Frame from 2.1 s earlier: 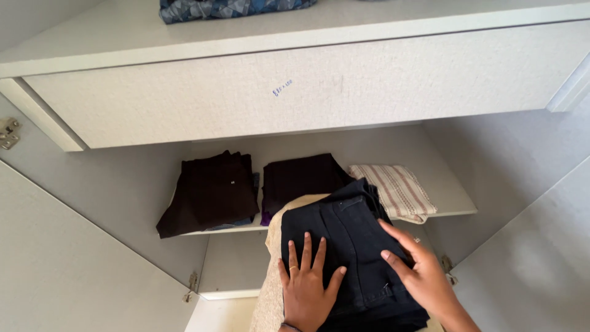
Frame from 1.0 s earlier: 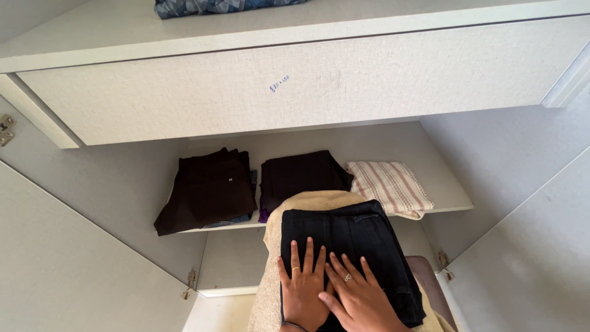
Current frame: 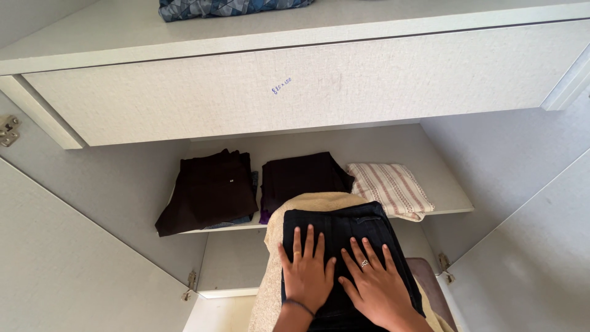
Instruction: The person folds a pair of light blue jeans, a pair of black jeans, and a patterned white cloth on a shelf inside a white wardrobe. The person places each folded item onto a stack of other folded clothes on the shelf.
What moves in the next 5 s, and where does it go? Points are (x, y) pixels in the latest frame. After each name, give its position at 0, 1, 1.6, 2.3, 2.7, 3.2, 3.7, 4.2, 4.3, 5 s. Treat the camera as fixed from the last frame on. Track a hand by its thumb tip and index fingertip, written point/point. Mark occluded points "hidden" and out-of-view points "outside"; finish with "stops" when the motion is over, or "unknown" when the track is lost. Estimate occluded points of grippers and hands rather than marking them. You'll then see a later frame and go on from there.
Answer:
black jeans: (348, 265) (348, 265) (348, 265) (346, 264) (348, 265) (349, 252) (347, 261) stops
left hand: (331, 258)/(320, 232) (330, 287)/(316, 259) (325, 252)/(320, 229) (274, 288)/(289, 258) (269, 276)/(294, 246) (276, 227)/(278, 226) (296, 255)/(274, 252) (321, 253)/(309, 226) (328, 247)/(319, 222) (320, 220)/(318, 203)
right hand: (343, 279)/(345, 248) (345, 282)/(347, 251) (343, 260)/(338, 235) (428, 288)/(399, 247) (421, 264)/(392, 245) (405, 221)/(396, 221) (389, 227)/(396, 220) (363, 246)/(371, 222) (338, 254)/(342, 231) (333, 224)/(334, 207)

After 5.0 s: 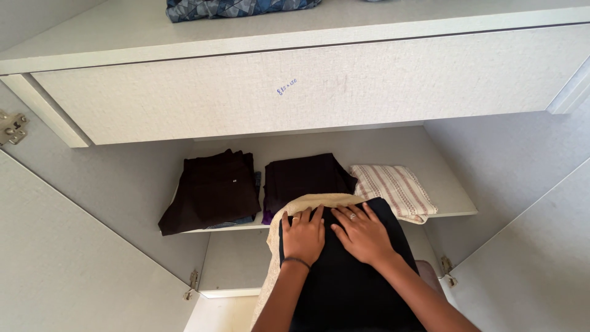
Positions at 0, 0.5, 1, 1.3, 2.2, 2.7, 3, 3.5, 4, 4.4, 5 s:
black jeans: (349, 269) (349, 269) (349, 269) (349, 269) (349, 269) (349, 268) (351, 274) (355, 280) (350, 281) (350, 275) (348, 263)
left hand: (321, 222)/(319, 204) (328, 239)/(312, 212) (344, 292)/(328, 259) (347, 303)/(336, 272) (313, 295)/(277, 263) (292, 267)/(279, 266) (286, 271)/(281, 269) (302, 236)/(278, 243) (292, 227)/(284, 228) (294, 234)/(277, 238) (297, 255)/(279, 255)
right hand: (334, 226)/(336, 209) (357, 224)/(366, 201) (348, 290)/(350, 258) (348, 311)/(349, 284) (393, 278)/(415, 248) (405, 256)/(411, 257) (407, 263)/(407, 268) (390, 221)/(396, 231) (385, 219)/(388, 225) (386, 226)/(395, 233) (400, 243)/(398, 249)

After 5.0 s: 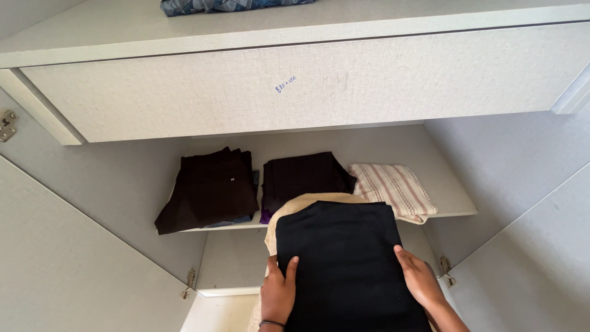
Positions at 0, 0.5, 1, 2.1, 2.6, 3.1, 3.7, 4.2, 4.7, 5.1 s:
black jeans: (345, 267) (343, 266) (347, 275) (357, 235) (363, 146) (327, 66) outside outside outside outside
left hand: (293, 259)/(276, 258) (299, 286)/(271, 282) (302, 283)/(276, 283) (293, 249)/(285, 242) (263, 193)/(267, 164) (211, 60)/(209, 72) outside outside/(185, 6) outside outside
right hand: (398, 247)/(396, 253) (397, 272)/(407, 269) (398, 273)/(405, 281) (438, 245)/(438, 241) unknown

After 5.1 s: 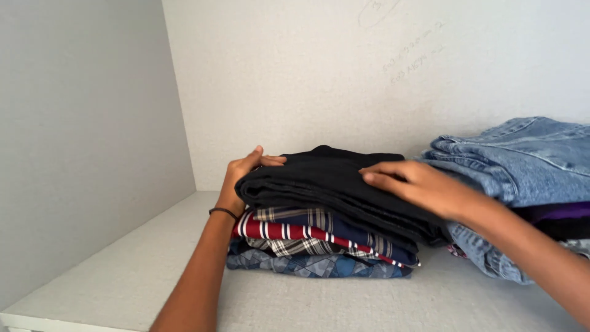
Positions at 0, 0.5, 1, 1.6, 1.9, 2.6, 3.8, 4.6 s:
left hand: (259, 145)/(279, 164) (253, 138)/(276, 171) (254, 139)/(276, 170) (321, 165)/(296, 162) (324, 158)/(318, 162) (306, 160)/(329, 145) (322, 164)/(321, 160) (329, 159)/(319, 160)
right hand: (365, 176)/(364, 171) (335, 177)/(341, 161) (337, 168)/(335, 159) (338, 167)/(333, 157) (335, 169)/(331, 158) (334, 166)/(336, 154) (340, 168)/(337, 151) (359, 162)/(360, 162)

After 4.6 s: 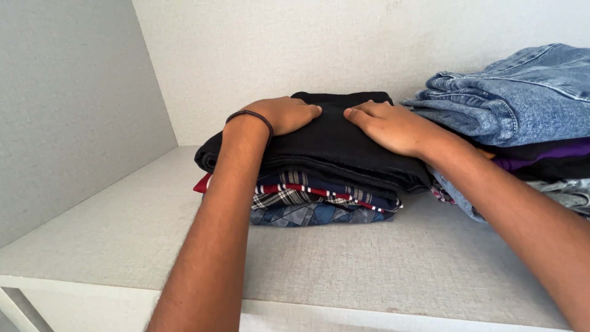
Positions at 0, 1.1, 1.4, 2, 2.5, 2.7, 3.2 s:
black jeans: (318, 140) (326, 132) (332, 131) (350, 163) (350, 163) hidden hidden
left hand: (315, 110)/(306, 114) (330, 93)/(305, 92) (365, 159)/(320, 107) (398, 255)/(386, 193) outside outside outside
right hand: (349, 112)/(350, 114) (352, 124)/(361, 117) (375, 162)/(380, 121) (478, 301)/(464, 236) outside outside outside

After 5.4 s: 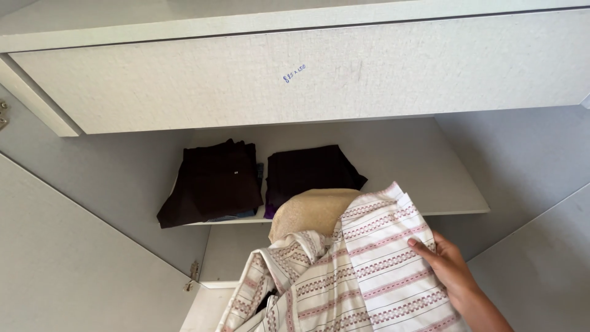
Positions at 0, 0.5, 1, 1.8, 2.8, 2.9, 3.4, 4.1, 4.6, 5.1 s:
white cloth with pink patterned stripes: (355, 272) (340, 260) (340, 254) (381, 259) (320, 274) (327, 269) (333, 269) (359, 267) (348, 277) (348, 277)
left hand: (284, 300)/(307, 292) (219, 231)/(224, 225) (336, 261)/(331, 237) (295, 272)/(263, 269) (213, 291)/(193, 288) (235, 290)/(210, 282) (331, 262)/(299, 232) (329, 266)/(302, 233) (326, 266)/(302, 237) (272, 259)/(256, 253)
right hand: (410, 242)/(407, 238) (400, 245)/(418, 222) (343, 263)/(357, 230) (488, 249)/(477, 239) (403, 254)/(406, 247) (405, 253)/(420, 236) (356, 288)/(364, 250) (486, 270)/(480, 251) (384, 274)/(386, 248) (392, 261)/(401, 248)

